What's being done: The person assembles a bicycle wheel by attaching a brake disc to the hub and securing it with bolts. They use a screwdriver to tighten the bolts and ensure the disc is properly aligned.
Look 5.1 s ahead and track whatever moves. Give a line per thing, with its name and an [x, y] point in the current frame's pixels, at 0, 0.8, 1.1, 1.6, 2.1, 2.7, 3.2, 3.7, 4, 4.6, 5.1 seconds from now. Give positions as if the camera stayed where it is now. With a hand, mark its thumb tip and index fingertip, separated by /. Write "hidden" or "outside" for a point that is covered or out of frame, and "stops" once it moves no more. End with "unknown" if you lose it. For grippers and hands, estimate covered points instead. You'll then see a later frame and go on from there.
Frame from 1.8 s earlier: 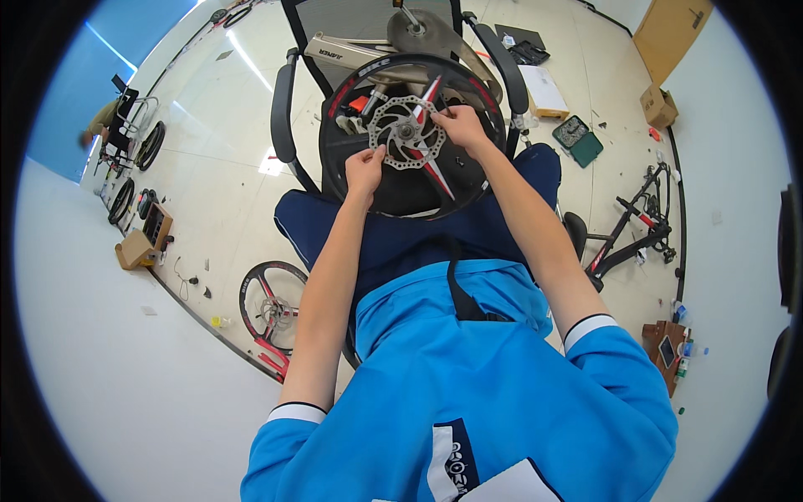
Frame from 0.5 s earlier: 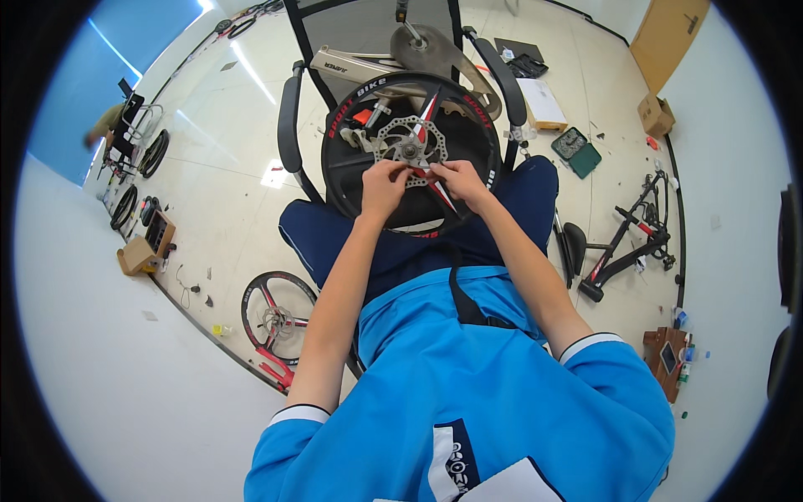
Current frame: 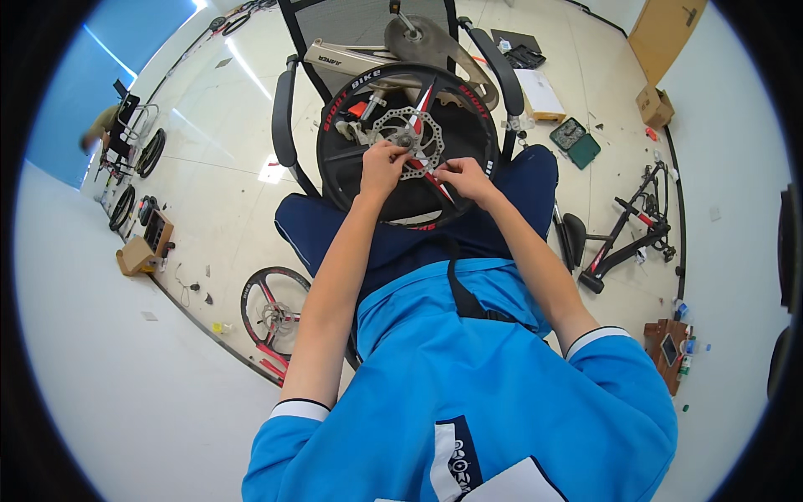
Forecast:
right hand: [436, 174]/[436, 177] [424, 200]/[424, 202] [426, 218]/[427, 215] [425, 225]/[426, 222] [425, 225]/[426, 222] [426, 214]/[424, 217] [431, 142]/[426, 150] [424, 138]/[424, 141] [424, 140]/[423, 143] [424, 139]/[423, 142] [413, 146]/[412, 144]

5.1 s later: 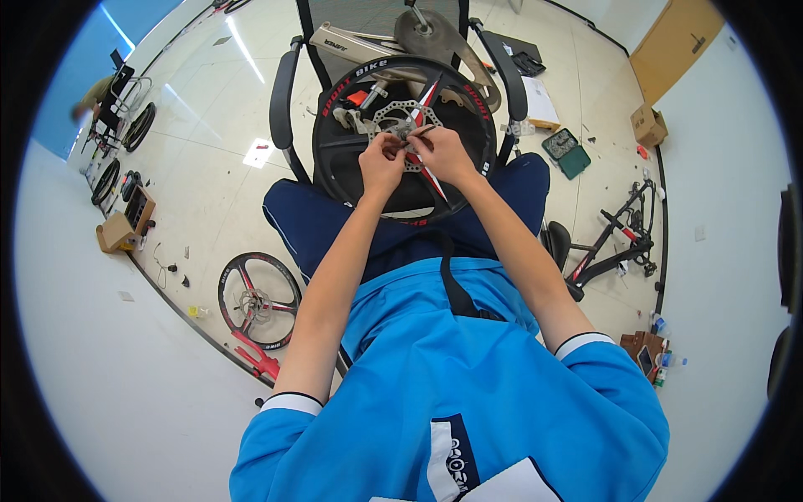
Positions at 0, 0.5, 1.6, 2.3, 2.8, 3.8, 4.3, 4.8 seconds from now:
black L-shaped hex key: [424, 129] [411, 134] [407, 133] [406, 135] [410, 135] [419, 133] [416, 135] [413, 137]
left hand: [404, 149]/[398, 142] [399, 148]/[399, 142] [401, 148]/[403, 144] [401, 147]/[398, 144] [401, 149]/[400, 142] [392, 131]/[391, 131] [403, 148]/[402, 142] [401, 146]/[400, 140]
right hand: [413, 140]/[412, 138] [398, 150]/[404, 145] [398, 144]/[399, 136] [397, 143]/[395, 138] [402, 143]/[406, 137] [418, 140]/[416, 139] [411, 147]/[414, 146] [418, 142]/[425, 133]

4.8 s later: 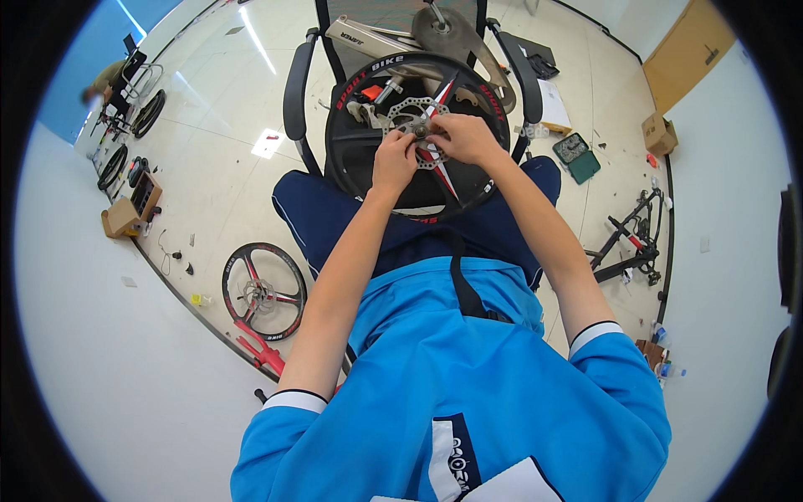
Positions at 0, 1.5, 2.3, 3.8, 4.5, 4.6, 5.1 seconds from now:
black L-shaped hex key: [427, 134] [436, 145] [468, 155] [434, 130] [435, 158] [435, 162] [446, 139]
left hand: [414, 143]/[414, 137] [417, 145]/[418, 144] [406, 116]/[391, 104] [430, 144]/[427, 140] stops
right hand: [431, 139]/[438, 131] [447, 146]/[458, 145] [449, 145]/[447, 160] [443, 126]/[446, 119] [421, 194]/[433, 194] [436, 180]/[446, 181] [474, 136]/[474, 132]

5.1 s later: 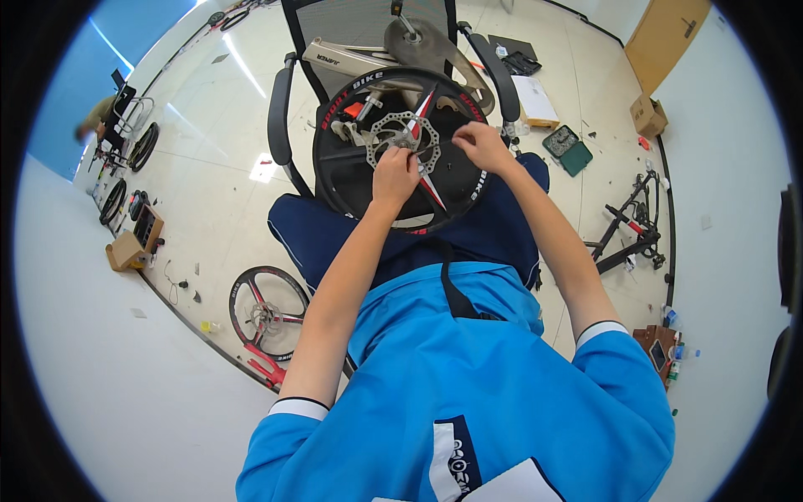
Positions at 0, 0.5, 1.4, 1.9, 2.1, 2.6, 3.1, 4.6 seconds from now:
black L-shaped hex key: [429, 148] [426, 160] [428, 165] [426, 181] [428, 167] [429, 167] [427, 158] [429, 141]
right hand: [456, 141]/[456, 138] [453, 157]/[455, 162] [449, 174]/[450, 178] [436, 188]/[437, 193] [449, 176]/[450, 180] [446, 175]/[448, 178] [451, 155]/[455, 159] [449, 130]/[449, 126]

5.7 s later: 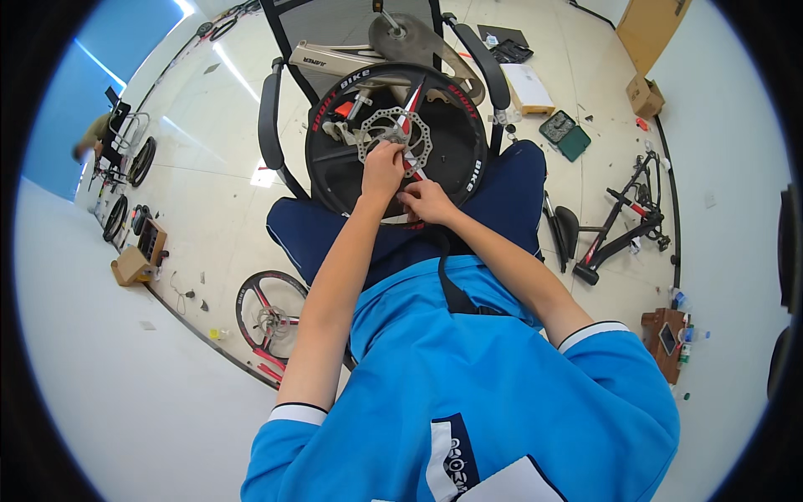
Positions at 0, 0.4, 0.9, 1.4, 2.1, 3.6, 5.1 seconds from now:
black L-shaped hex key: [406, 176] [415, 165] [427, 151] [422, 138] [414, 131] [412, 130] [404, 128]
right hand: [399, 196]/[402, 204] [387, 193]/[387, 202] [446, 158]/[452, 159] [440, 129]/[442, 128] [427, 114]/[430, 110] [418, 114]/[422, 113] [399, 111]/[404, 111]

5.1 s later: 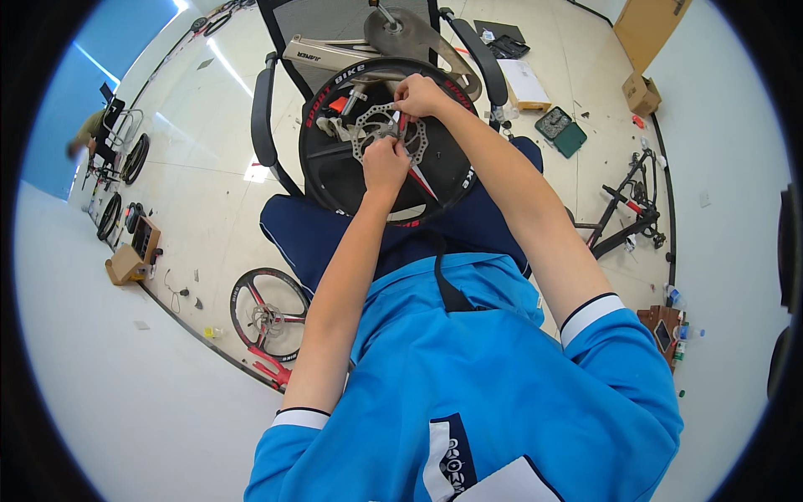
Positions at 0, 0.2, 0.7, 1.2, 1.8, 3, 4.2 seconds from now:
black L-shaped hex key: [399, 125] [403, 127] [401, 133] [407, 159] [410, 125] [404, 114] [407, 134]
left hand: [401, 142]/[396, 145] [401, 144]/[397, 148] [402, 145]/[398, 147] [399, 147]/[399, 147] [402, 131]/[398, 128] [399, 136]/[397, 132] [401, 139]/[399, 137]
right hand: [394, 108]/[399, 108] [398, 109]/[403, 109] [401, 132]/[412, 106] [411, 161]/[426, 170] [419, 127]/[420, 125] [414, 121]/[412, 112] [413, 133]/[422, 118]

